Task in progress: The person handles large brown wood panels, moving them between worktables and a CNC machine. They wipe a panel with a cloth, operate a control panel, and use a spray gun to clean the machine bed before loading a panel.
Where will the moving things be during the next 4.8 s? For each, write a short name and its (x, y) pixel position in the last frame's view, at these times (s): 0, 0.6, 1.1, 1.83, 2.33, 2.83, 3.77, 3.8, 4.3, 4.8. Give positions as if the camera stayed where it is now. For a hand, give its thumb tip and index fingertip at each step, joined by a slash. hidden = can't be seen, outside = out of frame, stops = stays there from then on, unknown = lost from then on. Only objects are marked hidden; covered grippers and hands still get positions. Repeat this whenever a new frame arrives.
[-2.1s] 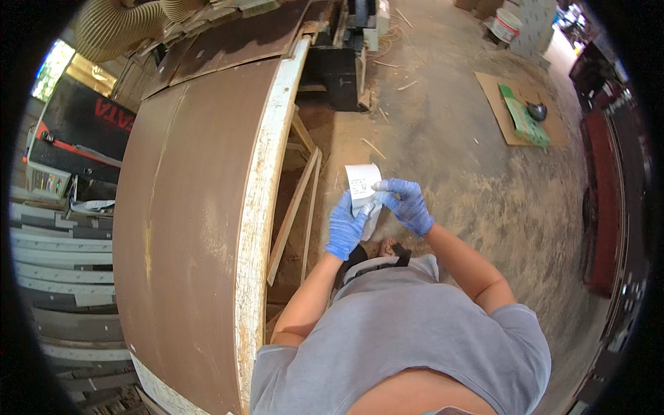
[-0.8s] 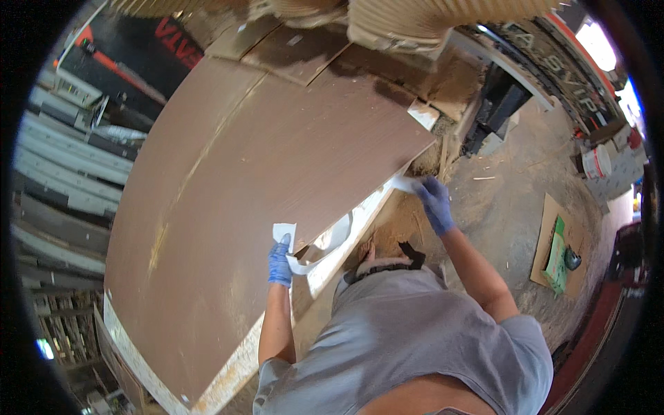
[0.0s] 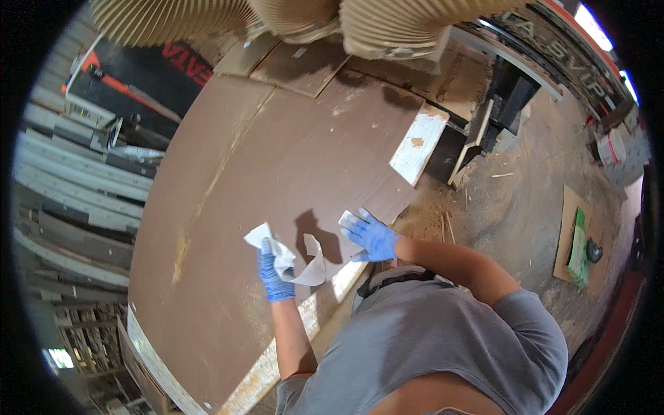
white label backing strip: (296, 270) (524, 215) (578, 219) (602, 162) (621, 170) (617, 141) hidden hidden hidden hidden
small white label sticker: (348, 219) hidden hidden hidden hidden hidden hidden hidden (357, 228) (357, 228)
left hand: (263, 243)/(267, 234) (527, 218)/(523, 216) (581, 220)/(577, 218) (601, 152)/(600, 154) (620, 170)/(618, 170) (619, 140)/(615, 136) (600, 188)/(597, 192) (599, 190)/(596, 194) (581, 231)/(579, 228) (559, 296)/(558, 296)
right hand: (355, 256)/(346, 229) (534, 225)/(521, 216) (579, 223)/(578, 218) (606, 165)/(605, 164) (625, 175)/(622, 174) (619, 199)/(616, 202) (594, 179)/(589, 181) (591, 178)/(585, 179) (579, 203)/(572, 203) (557, 214)/(554, 213)

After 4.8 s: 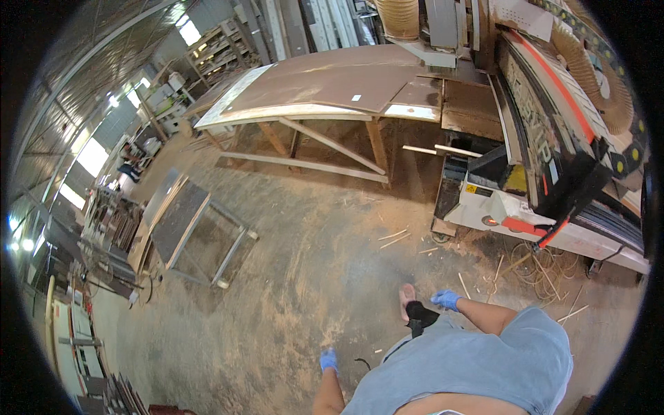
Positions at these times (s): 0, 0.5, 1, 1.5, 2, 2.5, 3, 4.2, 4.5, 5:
small white label sticker: (356, 98) (356, 98) (356, 98) (372, 115) (340, 113) (344, 123) (344, 123) hidden hidden hidden
small brown wood panel: (363, 87) (363, 87) (363, 87) (377, 103) (360, 109) (365, 120) (365, 120) hidden hidden hidden
small brown wood panel: hidden (434, 67) (434, 67) (430, 70) (448, 68) (447, 68) (452, 71) (353, 101) stops
left hand: (332, 348)/(332, 350) (349, 245)/(351, 248) (350, 137)/(354, 142) (377, 122)/(380, 127) (327, 114)/(324, 118) (317, 124)/(315, 128) (314, 124)/(309, 127) (323, 96)/(319, 95) (354, 87)/(349, 83) (357, 87)/(352, 82)
right hand: (430, 300)/(432, 302) (408, 190)/(409, 193) (413, 117)/(414, 119) (436, 83)/(435, 86) (446, 80)/(448, 86) (450, 77)/(451, 84) (441, 89)/(440, 90) (389, 85)/(394, 86) (415, 73)/(416, 76) (447, 63)/(444, 66)

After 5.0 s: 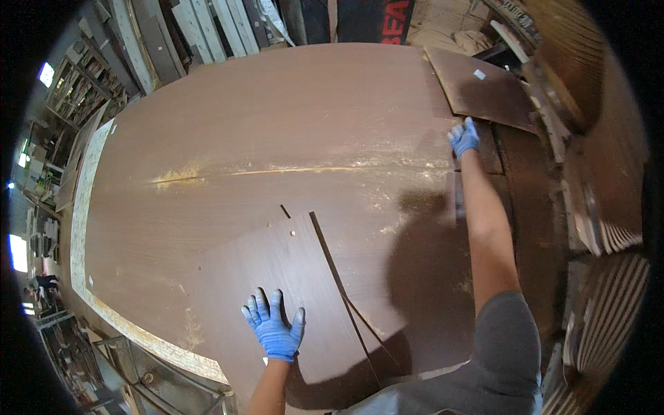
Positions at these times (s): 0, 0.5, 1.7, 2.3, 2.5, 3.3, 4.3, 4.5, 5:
small brown wood panel: (282, 303) (282, 303) (294, 360) (328, 380) (324, 392) (313, 411) outside hidden hidden
small brown wood panel: (480, 90) (474, 98) (316, 366) (288, 360) (291, 370) (237, 387) outside outside outside
left hand: (301, 312)/(277, 293) (300, 312)/(276, 292) (266, 397)/(258, 388) (270, 389)/(258, 374) (282, 401)/(265, 386) outside/(259, 403) outside outside outside
right hand: (466, 115)/(453, 114) (466, 120)/(462, 120) (426, 376)/(409, 343) (374, 338)/(378, 304) (377, 340)/(379, 308) (301, 365)/(307, 331) (153, 382)/(155, 362) (150, 398)/(151, 384) (160, 409)/(161, 401)

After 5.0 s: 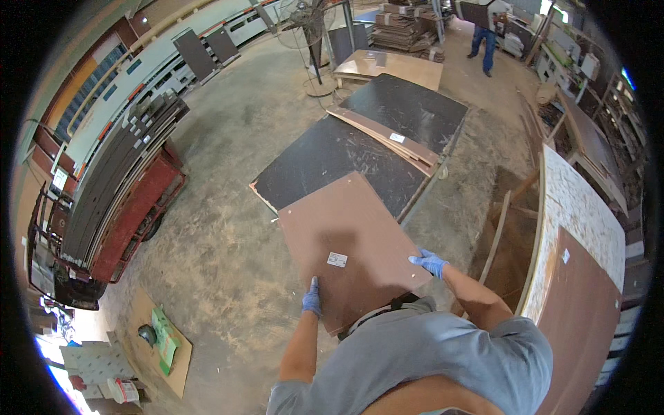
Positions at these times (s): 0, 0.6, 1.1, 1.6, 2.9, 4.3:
small brown wood panel: (348, 247) (333, 192) (307, 190) (307, 190) (307, 190) hidden
left hand: (314, 278)/(316, 288) (347, 261)/(326, 249) (345, 273)/(341, 263) (439, 283)/(433, 285) (468, 182)/(464, 185) (544, 128)/(542, 129)
right hand: (408, 258)/(410, 250) (400, 254)/(402, 240) (479, 322)/(480, 321) (517, 353)/(520, 351) (561, 226)/(567, 236) (578, 185)/(580, 196)

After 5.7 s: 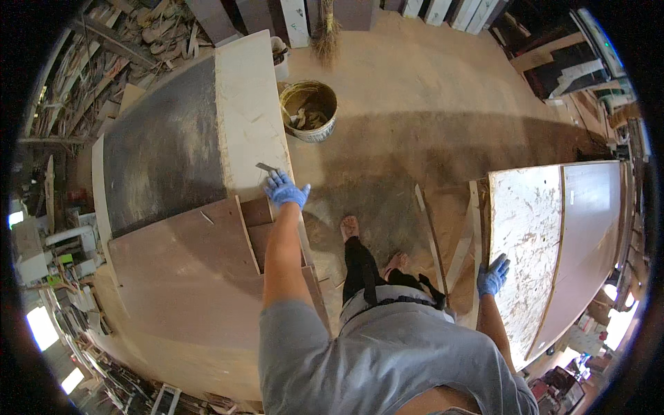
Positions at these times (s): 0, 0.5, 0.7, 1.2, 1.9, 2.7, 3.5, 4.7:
long brown wood panel: (591, 189) (591, 189) (591, 189) (591, 189) (591, 189) (591, 189) (574, 209) (548, 188)
left hand: (308, 186)/(279, 171) (296, 181)/(268, 163) (302, 188)/(271, 171) (314, 202)/(292, 180) (411, 148)/(403, 127) (481, 78)/(479, 69) (542, 108)/(535, 111) (561, 135)/(549, 142)
right hand: (483, 264)/(505, 255) (481, 264)/(503, 254) (477, 263)/(502, 253) (473, 261)/(499, 253) (505, 198)/(517, 202) (554, 180)/(554, 184) (554, 154)/(550, 162) (461, 129)/(453, 137)

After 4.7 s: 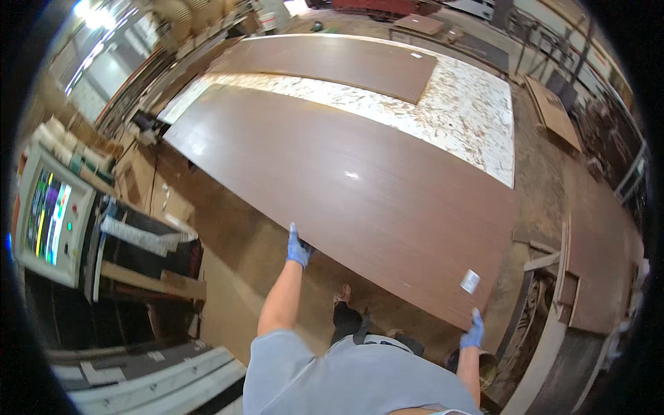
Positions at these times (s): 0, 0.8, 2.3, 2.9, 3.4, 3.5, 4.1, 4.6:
long brown wood panel: (348, 187) (465, 281) (529, 356) (547, 387) (552, 395) (549, 394) (547, 390) (552, 389)
left hand: (292, 226)/(307, 228) (276, 244)/(298, 242) (390, 328)/(403, 319) (466, 399)/(471, 398) (460, 390)/(453, 377) (450, 389)/(439, 376) (474, 391)/(465, 380) (454, 381)/(451, 369)
right hand: (473, 308)/(468, 303) (465, 350)/(458, 343) (492, 400)/(481, 392) (532, 411)/outside outside/(468, 414) outside/(463, 414) outside (485, 380)/(485, 379)

